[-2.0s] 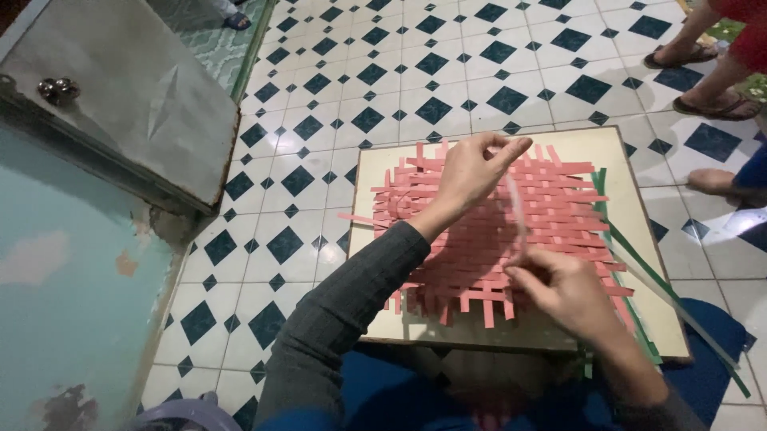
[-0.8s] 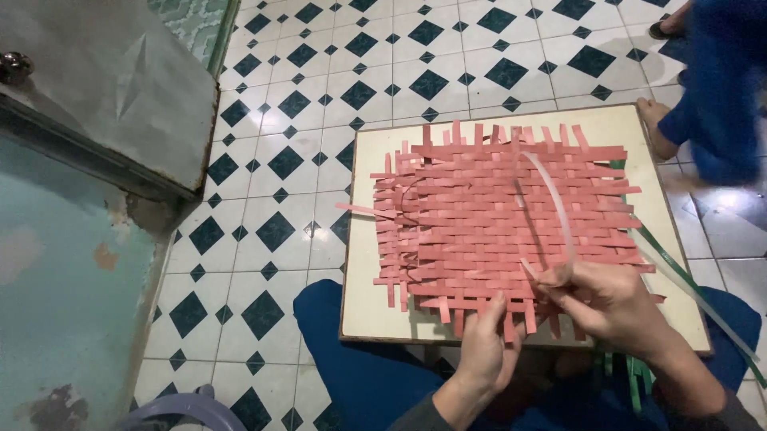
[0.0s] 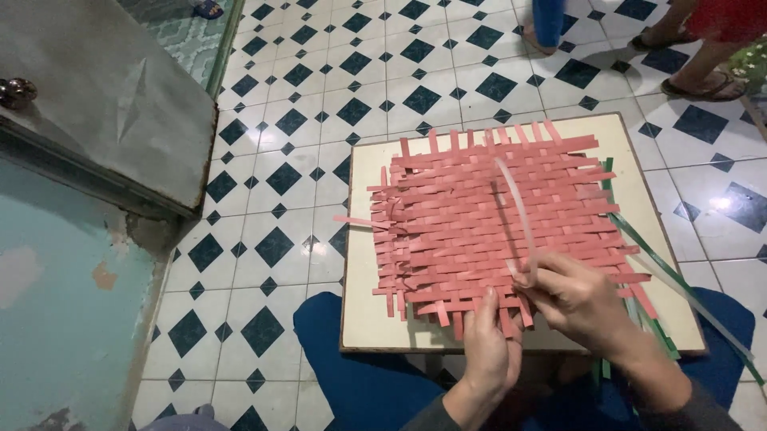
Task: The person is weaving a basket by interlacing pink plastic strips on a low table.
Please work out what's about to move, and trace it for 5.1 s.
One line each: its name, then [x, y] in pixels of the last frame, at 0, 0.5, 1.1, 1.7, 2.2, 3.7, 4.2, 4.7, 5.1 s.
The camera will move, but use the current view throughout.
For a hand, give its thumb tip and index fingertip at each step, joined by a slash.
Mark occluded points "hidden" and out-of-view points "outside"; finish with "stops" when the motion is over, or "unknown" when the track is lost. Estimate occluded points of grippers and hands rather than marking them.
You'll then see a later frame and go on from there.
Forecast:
pink woven tiered basket: [501, 227] [503, 227] [503, 231] [504, 231] [499, 228] [500, 232] [507, 234] [500, 190] [491, 176]
translucent white handle strip: [521, 210] [508, 215] [494, 219] [493, 222] [509, 216] [482, 225] [481, 231] [446, 165] [432, 139]
left hand: [488, 287]/[505, 268] [498, 276]/[509, 281] [498, 284]/[499, 285] [493, 287]/[505, 306] [490, 288]/[487, 297] [489, 283]/[499, 275] [473, 278]/[499, 281] [431, 210]/[450, 206] [411, 173]/[433, 177]
right hand: [520, 288]/[517, 276] [519, 293]/[523, 285] [515, 278]/[522, 269] [513, 291]/[515, 280] [527, 282]/[540, 287] [518, 231]/[523, 215] [656, 209]/[657, 188] [580, 237]/[566, 225] [582, 228]/[569, 219]

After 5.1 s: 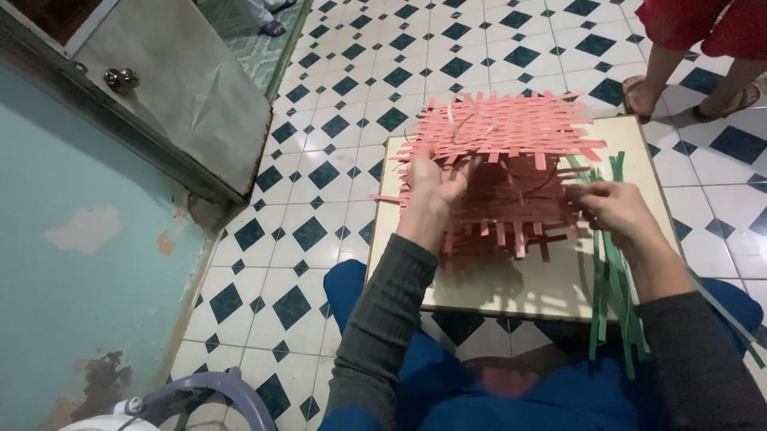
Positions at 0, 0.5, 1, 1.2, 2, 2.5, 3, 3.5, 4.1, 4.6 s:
pink woven tiered basket: [503, 156] [498, 143] [505, 184] [519, 192] [521, 189] [512, 186] [508, 187] [509, 179] [500, 185] [499, 184]
translucent white handle strip: [453, 120] [438, 111] [465, 175] [488, 182] [489, 187] [469, 186] [475, 182] [473, 176] [471, 185] [470, 182]
left hand: [433, 147]/[453, 155] [419, 132]/[431, 128] [448, 220]/[461, 209] [466, 231]/[477, 212] [416, 117]/[408, 109] [427, 128]/[430, 120] [441, 167]/[398, 145] [441, 177]/[413, 151] stops
right hand: [581, 202]/[571, 195] [581, 176]/[580, 180] [586, 228]/[586, 220] [634, 184]/[616, 195] [603, 165]/[605, 157] [589, 164]/[588, 154] [598, 169]/[593, 168] [643, 237]/[620, 255] [596, 251]/[578, 262] [582, 243]/[594, 275]

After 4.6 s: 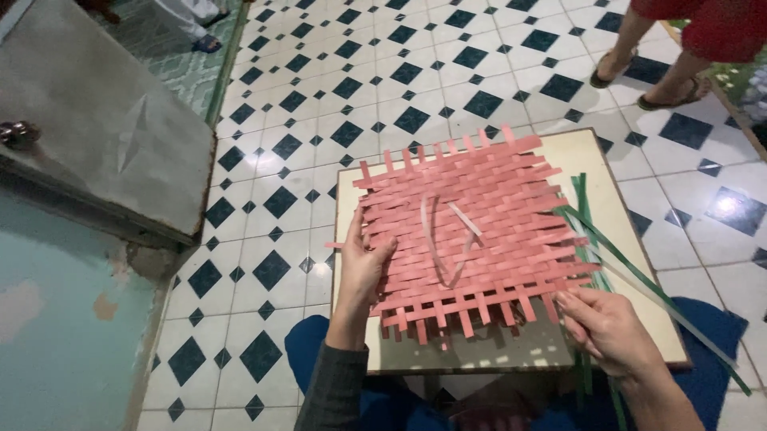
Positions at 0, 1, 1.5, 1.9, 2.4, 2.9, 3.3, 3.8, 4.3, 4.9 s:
pink woven tiered basket: [461, 233] [485, 240] [478, 239] stops
translucent white handle strip: [429, 239] [454, 238] stops
long translucent white strip: [659, 302] [608, 273] [683, 304] [616, 258] [495, 175] [482, 79] [468, 100] [521, 120] [540, 328] [648, 252]
left hand: [395, 239]/[359, 204] [401, 237]/[366, 206] [350, 244]/[316, 222] [430, 245]/[431, 243] [375, 219]/[375, 201] [415, 166]/[410, 168] [397, 166]/[397, 160] [417, 160]/[424, 138] [527, 304]/[547, 285] [320, 317]/[312, 304]
right hand: [558, 292]/[575, 329] [605, 282]/[618, 279] [691, 318]/[686, 305] unknown

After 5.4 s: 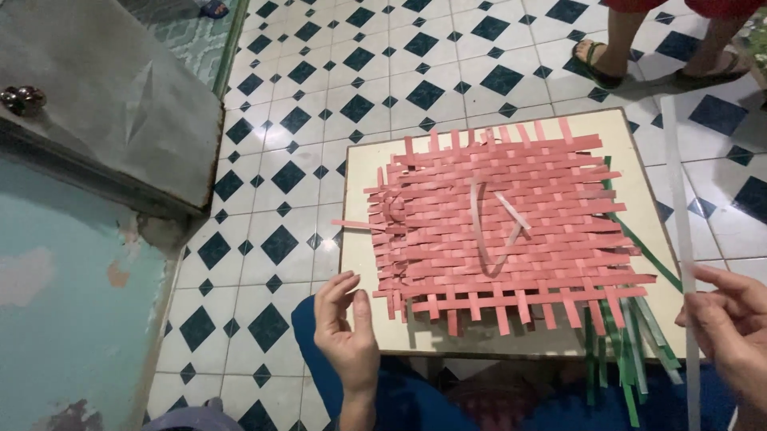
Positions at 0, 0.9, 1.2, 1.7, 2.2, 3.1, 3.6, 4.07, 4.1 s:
translucent white handle strip: [476, 221] [476, 221] [476, 221] [494, 222] [513, 216] [533, 218] stops
long translucent white strip: [684, 251] [658, 288] [603, 228] [574, 225] [562, 231] [552, 214] [550, 212] [557, 221] [558, 221]
left hand: [360, 293]/[359, 280] [458, 277]/[451, 262] [493, 277]/[477, 250] [499, 262]/[493, 258] [519, 267]/[514, 261] [529, 263]/[533, 247] [527, 272]/[498, 237] [545, 280]/[504, 244] [545, 280]/[504, 245]
right hand: [691, 296]/[693, 268] [665, 337]/[664, 315] [572, 222]/[556, 225] [544, 226]/[551, 257] [521, 248]/[527, 266] [514, 216]/[527, 234] [531, 204]/[518, 230] [534, 224]/[514, 237] [537, 228]/[513, 236]

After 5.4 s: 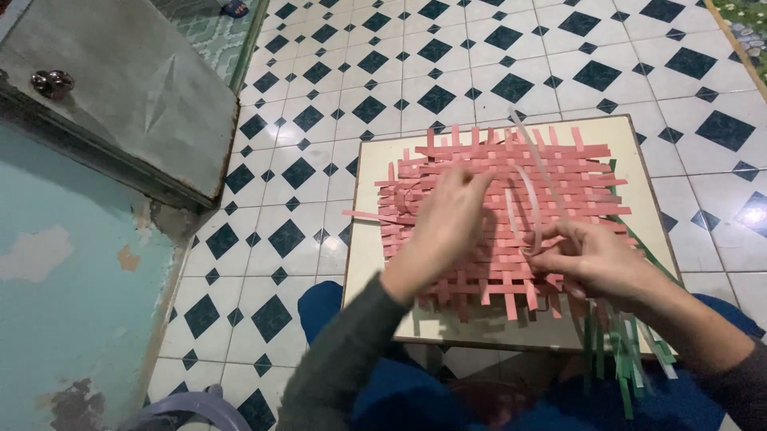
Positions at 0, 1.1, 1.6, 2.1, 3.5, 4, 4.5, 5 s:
pink woven tiered basket: [509, 221] [509, 221] [509, 221] [509, 221] [509, 221] [509, 221] [488, 200] [473, 170]
translucent white handle strip: [533, 206] [526, 202] [519, 206] [523, 207] [513, 211] [513, 211] [475, 171] [451, 91]
long translucent white strip: [566, 227] [568, 239] [563, 239] [567, 239] [643, 254] [670, 276] [654, 190] [682, 150]
left hand: [468, 221]/[494, 172] [502, 204]/[507, 201] [506, 230]/[504, 229] [520, 238]/[516, 235] [430, 236]/[435, 223] [362, 251]/[372, 246] [404, 197]/[407, 179] [368, 121]/[374, 124]
right hand: [526, 261]/[530, 255] [525, 257]/[525, 252] [520, 257]/[520, 253] [528, 250]/[523, 245] [626, 265]/[593, 261] [673, 254]/[644, 252] [613, 195]/[587, 187] [631, 86]/[597, 90]

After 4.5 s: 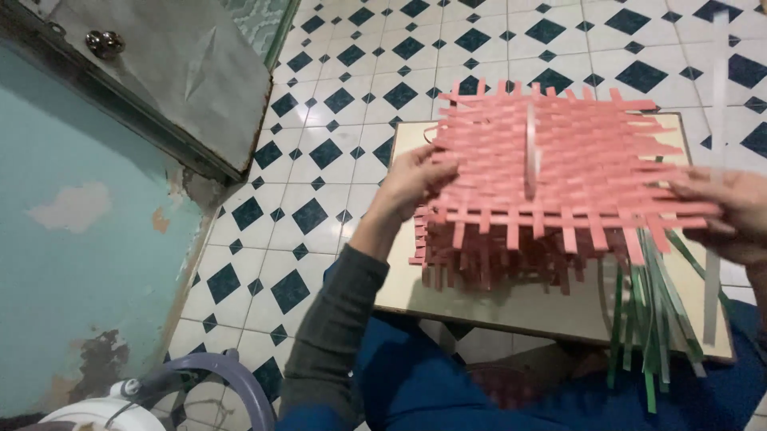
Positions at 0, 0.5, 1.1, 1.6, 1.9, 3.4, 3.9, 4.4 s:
pink woven tiered basket: [545, 174] [545, 134] [578, 88] [549, 184] [550, 196] [567, 207] [506, 177] [477, 175]
translucent white handle strip: [532, 146] [528, 56] outside [554, 158] [555, 180] [565, 195] [474, 158] [443, 153]
long translucent white strip: [717, 180] [759, 134] outside [695, 205] [704, 208] hidden hidden hidden
bunch of green and white plastic strips: [647, 305] [647, 305] [647, 305] [647, 305] [647, 305] [647, 305] [681, 277] [668, 257]
left hand: [458, 167]/[460, 151] [439, 83]/[442, 88] [444, 38]/[445, 12] [459, 162]/[462, 153] [413, 174]/[420, 178] [479, 185]/[446, 167] [418, 158]/[424, 152] [396, 152]/[403, 146]
right hand: [671, 183]/[642, 174] [713, 65]/[671, 70] outside [651, 199]/[632, 190] [659, 209]/[641, 207] outside [651, 247]/[673, 260] [642, 269]/[661, 262]

